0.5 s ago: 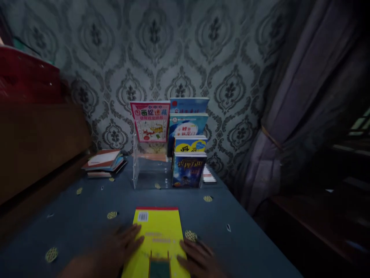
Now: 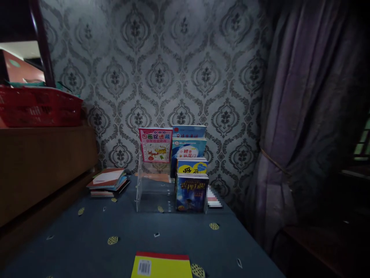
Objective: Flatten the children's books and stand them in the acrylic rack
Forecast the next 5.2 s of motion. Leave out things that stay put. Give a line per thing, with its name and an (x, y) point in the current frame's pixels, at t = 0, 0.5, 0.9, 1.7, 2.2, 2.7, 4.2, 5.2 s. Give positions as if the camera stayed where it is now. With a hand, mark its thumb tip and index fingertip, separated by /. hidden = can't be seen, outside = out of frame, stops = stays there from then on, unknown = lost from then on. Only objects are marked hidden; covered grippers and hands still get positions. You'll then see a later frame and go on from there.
yellow children's workbook: (161, 269) (163, 241) (165, 242) (171, 263) stops
right hand: (172, 264)/(164, 245) (190, 270)/(182, 244) (186, 250)/(178, 229) (149, 235)/(144, 226) (177, 237)/(176, 221) (178, 239)/(177, 222) (186, 225)/(178, 215) (190, 228)/(181, 215)

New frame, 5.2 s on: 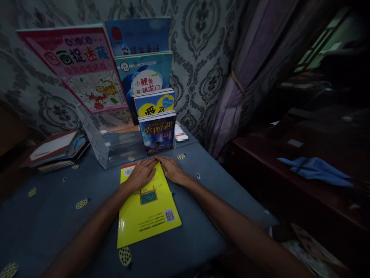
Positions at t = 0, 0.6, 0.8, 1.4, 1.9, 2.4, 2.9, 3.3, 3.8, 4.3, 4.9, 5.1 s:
left hand: (155, 169)/(159, 161) (156, 170)/(161, 162) (157, 170)/(161, 162) (157, 170)/(161, 163) (157, 176)/(164, 170) (160, 183)/(167, 180) (164, 190)/(170, 189) (164, 196)/(172, 189) (171, 217)/(181, 211) (156, 191)/(164, 184) (115, 182)/(122, 173) (115, 182)/(122, 174)
right hand: (162, 165)/(153, 158) (167, 177)/(154, 169) (166, 179)/(154, 170) (166, 184)/(155, 173) (171, 191)/(159, 180) (176, 198)/(161, 187) (185, 208)/(164, 195) (190, 221)/(169, 209) (189, 226)/(172, 219) (191, 224)/(174, 220) (161, 213)/(151, 215) (124, 197)/(116, 192)

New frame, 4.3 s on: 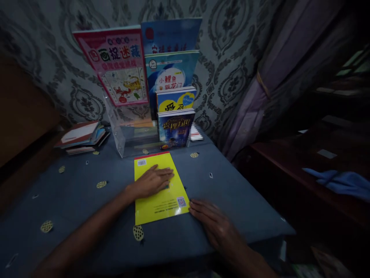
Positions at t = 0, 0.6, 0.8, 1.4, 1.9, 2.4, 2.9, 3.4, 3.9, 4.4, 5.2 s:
yellow children's workbook: (158, 185) (158, 185) (158, 185) (158, 185) (158, 185) (158, 185) (158, 185) (157, 187) (163, 222) (160, 195) (159, 193)
left hand: (169, 182)/(176, 178) (132, 170)/(138, 163) (131, 170)/(138, 164) (133, 171)/(138, 164) (136, 173)/(138, 165) (134, 196)/(141, 188) (126, 238)/(141, 223) (131, 239)/(144, 224) (125, 273)/(144, 257) (109, 188)/(117, 190) (137, 168)/(137, 168)
right hand: (202, 216)/(186, 209) (175, 201)/(164, 202) (139, 184)/(132, 178) (134, 192)/(129, 183) (136, 212)/(129, 201) (135, 228)/(132, 220) (144, 237)/(134, 228) (189, 228)/(177, 210) outside/(189, 259) (202, 198)/(193, 194) (170, 167)/(172, 167)

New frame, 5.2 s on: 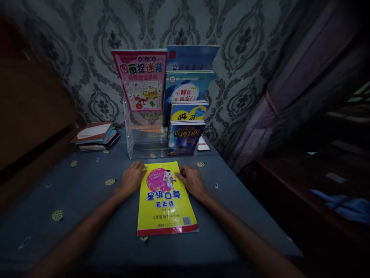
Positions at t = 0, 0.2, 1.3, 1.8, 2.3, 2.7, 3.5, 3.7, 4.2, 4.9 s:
left hand: (145, 170)/(144, 170) (144, 171)/(147, 169) (144, 172)/(147, 168) (144, 172)/(147, 168) (163, 171)/(171, 166) (171, 168)/(179, 165) (173, 169)/(179, 165) (173, 169)/(178, 165) (173, 170)/(179, 167) (192, 230)/(190, 221)
right hand: (177, 173)/(179, 173) (161, 175)/(158, 170) (159, 176)/(157, 167) (174, 172)/(170, 164) (180, 163)/(175, 158) (182, 166)/(176, 161) (182, 187)/(176, 179) (186, 196)/(178, 189) (199, 228)/(188, 217) (199, 231)/(191, 219)

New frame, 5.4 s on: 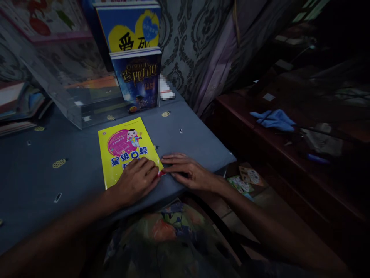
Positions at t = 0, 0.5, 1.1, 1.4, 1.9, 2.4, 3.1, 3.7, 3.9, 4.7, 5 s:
left hand: (159, 176)/(158, 172) (159, 177)/(164, 172) (157, 173)/(165, 166) (155, 173)/(163, 165) (155, 172)/(162, 163) (153, 170)/(161, 161) (154, 173)/(160, 157) (152, 169)/(158, 152) (150, 158)/(154, 140) (145, 136)/(147, 124) (146, 145)/(152, 136)
right hand: (171, 174)/(160, 173) (175, 181)/(164, 176) (174, 182)/(160, 176) (169, 181)/(157, 175) (166, 187)/(157, 173) (160, 189)/(155, 171) (158, 192)/(154, 170) stops

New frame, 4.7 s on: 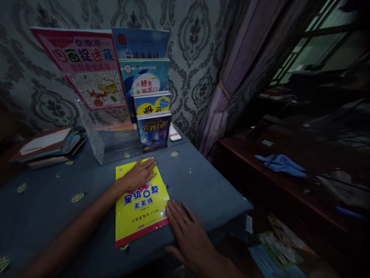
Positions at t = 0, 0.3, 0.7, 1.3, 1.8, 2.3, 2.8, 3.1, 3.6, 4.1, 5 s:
yellow children's workbook: (142, 197) (142, 197) (142, 197) (127, 200) (127, 200) (128, 199) (131, 188) stops
left hand: (156, 175)/(158, 163) (157, 184)/(163, 175) (161, 199)/(165, 187) (151, 188)/(157, 180) (158, 198)/(165, 186) (158, 196)/(166, 186) (159, 176)/(162, 168) (159, 177)/(162, 169) (159, 178)/(168, 171) (168, 181)/(168, 170) (167, 181)/(168, 172)
right hand: (168, 244)/(162, 210) (167, 243)/(162, 210) (169, 232)/(163, 210) (167, 198)/(159, 188) (168, 203)/(162, 189) (168, 203)/(162, 188) (165, 181)/(159, 170) (167, 193)/(159, 181) (170, 218)/(159, 203) (172, 230)/(158, 213) (171, 226)/(158, 210)

